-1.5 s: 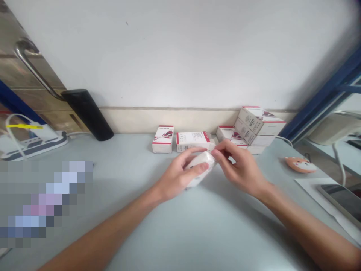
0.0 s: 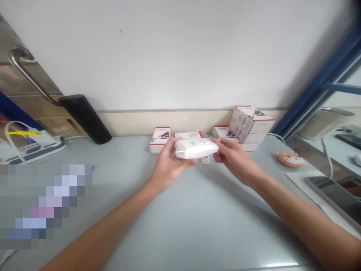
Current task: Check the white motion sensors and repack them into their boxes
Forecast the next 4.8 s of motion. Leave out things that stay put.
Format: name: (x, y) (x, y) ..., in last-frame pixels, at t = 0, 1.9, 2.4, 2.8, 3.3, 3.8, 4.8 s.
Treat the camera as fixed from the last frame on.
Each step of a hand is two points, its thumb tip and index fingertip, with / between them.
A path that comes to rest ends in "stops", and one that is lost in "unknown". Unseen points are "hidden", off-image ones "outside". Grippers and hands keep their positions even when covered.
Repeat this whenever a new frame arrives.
white motion sensor in clear plastic bag: (196, 148) (187, 170) (214, 136) (235, 122) (223, 127) (213, 138) (211, 139)
white and red sensor box: (188, 135) (188, 135) (188, 135) (196, 136) (190, 150) (192, 161) (193, 162)
left hand: (201, 158)/(187, 146) (182, 143)/(182, 155) (191, 140)/(190, 136) (202, 143)/(204, 129) (191, 154)/(201, 130) (189, 162)/(201, 138) (191, 162)/(199, 141)
right hand: (212, 139)/(216, 151) (188, 194)/(177, 158) (207, 149)/(221, 117) (224, 132)/(245, 106) (213, 141)/(227, 112) (202, 155)/(211, 124) (204, 160)/(211, 120)

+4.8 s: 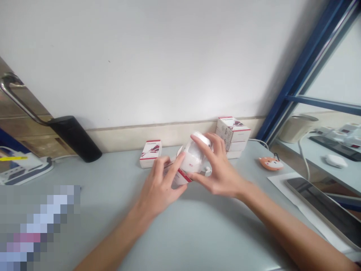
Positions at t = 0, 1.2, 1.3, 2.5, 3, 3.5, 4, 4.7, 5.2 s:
white and red sensor box: (181, 176) (176, 175) (176, 177) (181, 177) (180, 179) (174, 173) (175, 171) (184, 183) (185, 187)
white mounting bracket plate: hidden hidden hidden (183, 173) (179, 168) (175, 164) (178, 167) (182, 171) hidden
left hand: (179, 176)/(183, 156) (189, 181)/(177, 160) (186, 180)/(173, 156) (191, 187)/(178, 183) (186, 179)/(181, 175) (177, 173)/(169, 167) (180, 176)/(174, 171) (187, 181)/(173, 167) (185, 180)/(172, 167)
right hand: (189, 174)/(192, 138) (191, 171)/(182, 157) (189, 173)/(179, 160) (180, 176)/(187, 173) (185, 179)/(181, 164) (206, 172)/(203, 168) (205, 157)/(204, 157) (195, 166)/(190, 158) (196, 166)/(192, 166)

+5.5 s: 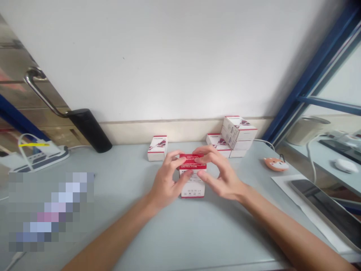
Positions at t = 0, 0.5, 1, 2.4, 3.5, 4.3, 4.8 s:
white and red sensor box: (192, 178) (187, 155) (161, 148) (171, 149) stops
white and red sensor box: (218, 143) (218, 143) (218, 143) (205, 151) (206, 170) (179, 167) (184, 164)
left hand: (189, 172)/(189, 162) (167, 154)/(168, 146) (165, 165)/(165, 146) (183, 173)/(189, 175) (193, 178)/(203, 171) (189, 170)/(185, 161) (189, 169)/(185, 164)
right hand: (198, 170)/(198, 167) (192, 172)/(193, 146) (167, 158)/(165, 152) (208, 155)/(208, 145) (216, 145)/(209, 161) (196, 169)/(188, 161) (199, 165)/(193, 156)

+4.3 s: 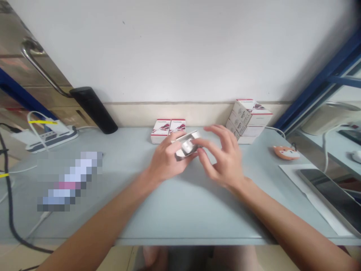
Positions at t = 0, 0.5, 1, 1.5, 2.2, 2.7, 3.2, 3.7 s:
white and red sensor box: (186, 146) (190, 145) (189, 141) (189, 142) (189, 142) (193, 140) (193, 140) (191, 147)
white mounting bracket plate: (189, 146) (195, 145) (205, 149) stops
small white swivel mount: hidden hidden hidden hidden hidden (212, 139) (215, 143) (217, 147)
left hand: (194, 152)/(190, 143) (194, 152)/(191, 147) (183, 146)/(194, 143) (186, 149)/(194, 147) (185, 148)/(194, 145) (185, 147)/(191, 142) (185, 147)/(192, 142) (185, 153)/(203, 151)
right hand: (202, 151)/(194, 143) (206, 147)/(200, 138) (207, 144)/(206, 137) (201, 146)/(197, 143) (209, 146)/(197, 144) (209, 141)/(208, 132) (217, 138)/(211, 135) (202, 144)/(200, 141)

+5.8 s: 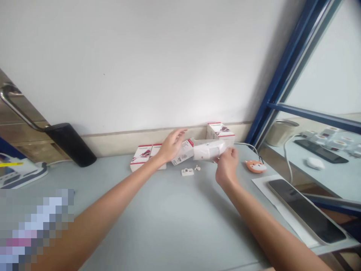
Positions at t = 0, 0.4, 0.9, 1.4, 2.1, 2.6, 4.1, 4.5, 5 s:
white motion sensor with antenna: (197, 157) (177, 169) (168, 172) (167, 172) (176, 180) (174, 179) (179, 188) stops
clear plastic bag: (201, 153) (178, 162) (177, 136) (179, 143) stops
left hand: (186, 139)/(188, 133) (169, 167)/(182, 170) (166, 170)/(174, 165) (162, 169)/(173, 165) (169, 179)/(177, 167) (168, 178)/(176, 167) (171, 184)/(185, 183) (170, 185)/(184, 180) (172, 185)/(185, 178)

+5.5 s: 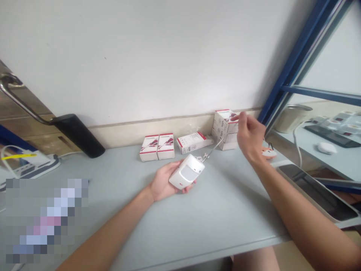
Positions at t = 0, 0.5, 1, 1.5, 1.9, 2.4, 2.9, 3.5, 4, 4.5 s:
white motion sensor with antenna: (187, 172) (178, 167) (180, 164) (180, 164) (180, 163) (181, 165) (183, 167) (183, 167) (180, 163) (190, 160)
clear plastic bag: (191, 129) (191, 129) (191, 129) (184, 132) (200, 140) (205, 144) (204, 144) (192, 145) (188, 144) (188, 149)
left hand: (181, 162)/(192, 168) (173, 156)/(186, 164) (175, 155)/(187, 159) (176, 155)/(186, 159) (175, 156)/(186, 161) (176, 156)/(188, 163) (178, 156)/(190, 161) (179, 156)/(190, 162) (178, 153)/(184, 154) (189, 164)/(190, 157)
right hand: (242, 113)/(230, 122) (194, 151)/(187, 150) (192, 131)/(192, 126) (190, 133)/(188, 129) (214, 138)/(213, 138) (219, 131)/(220, 134) (215, 130)/(215, 135) (200, 148)/(199, 147) (189, 167)/(183, 166) (189, 161)/(188, 153)

